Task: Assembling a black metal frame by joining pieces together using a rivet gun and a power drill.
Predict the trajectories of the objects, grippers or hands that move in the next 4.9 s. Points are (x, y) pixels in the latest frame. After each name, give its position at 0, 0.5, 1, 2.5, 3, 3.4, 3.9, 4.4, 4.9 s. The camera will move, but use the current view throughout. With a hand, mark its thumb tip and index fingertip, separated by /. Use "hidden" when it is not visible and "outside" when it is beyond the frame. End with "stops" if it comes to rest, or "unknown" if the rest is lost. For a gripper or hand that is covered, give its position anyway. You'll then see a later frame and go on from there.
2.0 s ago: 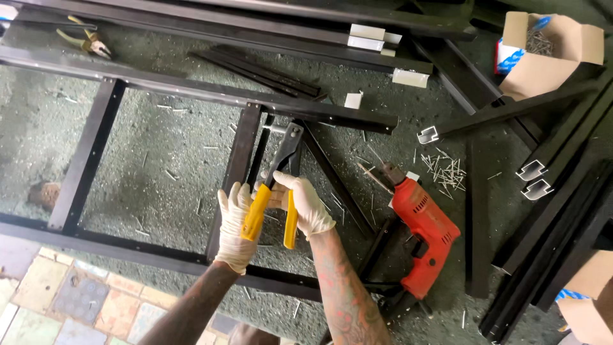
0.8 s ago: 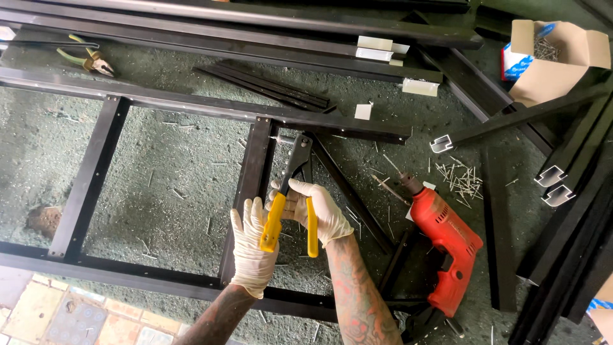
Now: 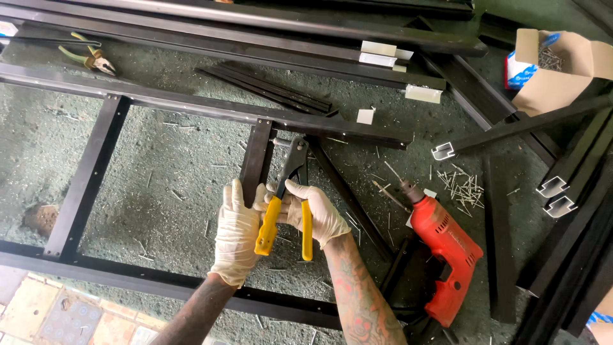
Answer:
hand rivet gun with yellow handles: (289, 192) (287, 188) (307, 179) (295, 171) (280, 181) (295, 183) (296, 183) (274, 179) (298, 177)
left hand: (263, 205)/(241, 176) (258, 216)/(253, 179) (256, 217)/(263, 184) (248, 212)/(262, 184) (264, 215)/(263, 186) (247, 214)/(265, 182) (262, 216)/(264, 183) (261, 220)/(259, 189) (259, 216)/(264, 183)
right hand: (284, 183)/(266, 185) (273, 164)/(272, 188) (318, 160)/(310, 177) (328, 175)/(313, 170) (274, 173)/(249, 183) (303, 185)/(286, 201) (307, 169)/(280, 187) (260, 169)/(260, 186) (324, 173)/(325, 186)

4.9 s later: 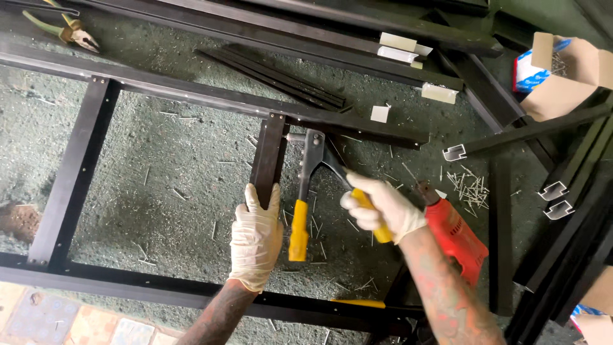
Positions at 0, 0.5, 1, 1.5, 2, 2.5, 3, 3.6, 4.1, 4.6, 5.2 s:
hand rivet gun with yellow handles: (316, 182) (302, 186) (312, 179) (307, 191) (305, 195) (317, 181) (317, 196) (311, 193) (313, 180) (311, 191) (318, 174)
right hand: (344, 179)/(345, 193) (295, 165)/(277, 190) (350, 182)/(333, 169) (308, 191)/(285, 201) (309, 182)/(294, 204) (358, 188)/(344, 181) (321, 196)/(300, 202) (291, 185)/(290, 205) (358, 178)/(346, 177) (314, 188)/(287, 204) (358, 176)/(345, 162)

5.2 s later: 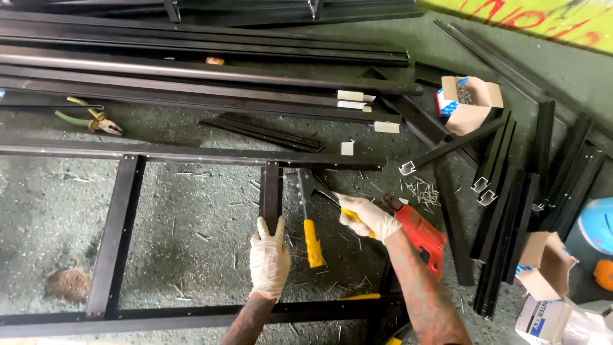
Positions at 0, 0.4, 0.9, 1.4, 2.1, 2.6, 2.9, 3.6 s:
hand rivet gun with yellow handles: (314, 203) (313, 198) (315, 206) (320, 208) (312, 212) (334, 229) (338, 244) (479, 314)
left hand: (278, 245)/(281, 217) (283, 243)/(282, 216) (284, 246)/(283, 218) (312, 191)/(315, 200) (308, 191)/(308, 204) (340, 223)/(330, 220) (350, 243)/(340, 232) (284, 209)/(266, 208)
right hand: (343, 199)/(332, 192) (345, 202)/(332, 195) (309, 208)/(296, 230) (322, 208)/(311, 225) (308, 215)/(293, 234) (334, 259)/(327, 266) (332, 266)/(324, 260) (459, 340)/(461, 322)

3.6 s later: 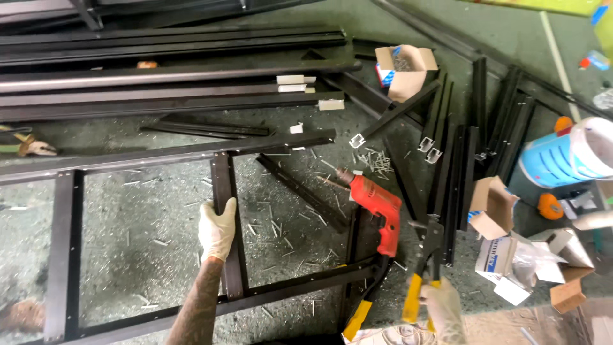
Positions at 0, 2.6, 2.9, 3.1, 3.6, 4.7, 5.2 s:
hand rivet gun with yellow handles: (428, 261) hidden hidden hidden (405, 254) stops
red power drill: (376, 203) (354, 173) (347, 182) (341, 192) (361, 188) (390, 206) (369, 207)
black ladder-like metal frame: (65, 254) (19, 243) outside (13, 250) (112, 184) (124, 183) (124, 183)
left hand: (231, 199)/(216, 203) (249, 191)/(221, 179) (255, 195)/(226, 184) (267, 188)/(242, 175) (281, 146)/(261, 141) (285, 186)/(272, 172) (281, 188)/(271, 176)
right hand: (417, 289)/(418, 273) (353, 163)/(357, 169) unknown

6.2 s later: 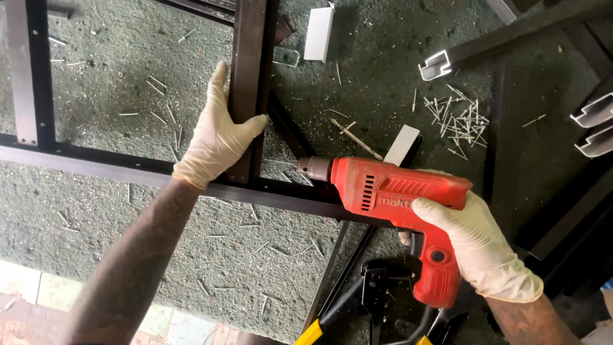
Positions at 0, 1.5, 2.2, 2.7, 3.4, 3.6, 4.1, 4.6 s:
black ladder-like metal frame: (31, 67) (71, 101) (60, 98) (63, 97) (57, 90) (52, 76) (46, 66) (42, 65)
left hand: (260, 114)/(227, 55) (261, 128)/(240, 62) (260, 132)/(252, 92) (263, 135)/(253, 99) (262, 134)/(254, 100) (261, 135)/(254, 102) stops
right hand: (414, 204)/(402, 187) (407, 198)/(393, 182) (405, 191)/(389, 183) (405, 187)/(389, 185) stops

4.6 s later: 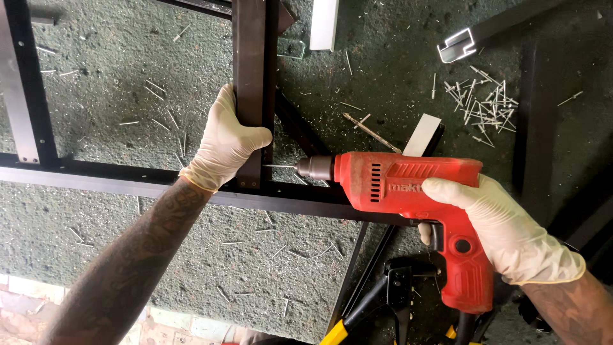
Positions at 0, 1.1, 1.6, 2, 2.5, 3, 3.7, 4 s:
black ladder-like metal frame: (21, 81) (21, 82) (10, 97) (2, 110) (0, 97) (2, 91) (4, 90) (6, 83)

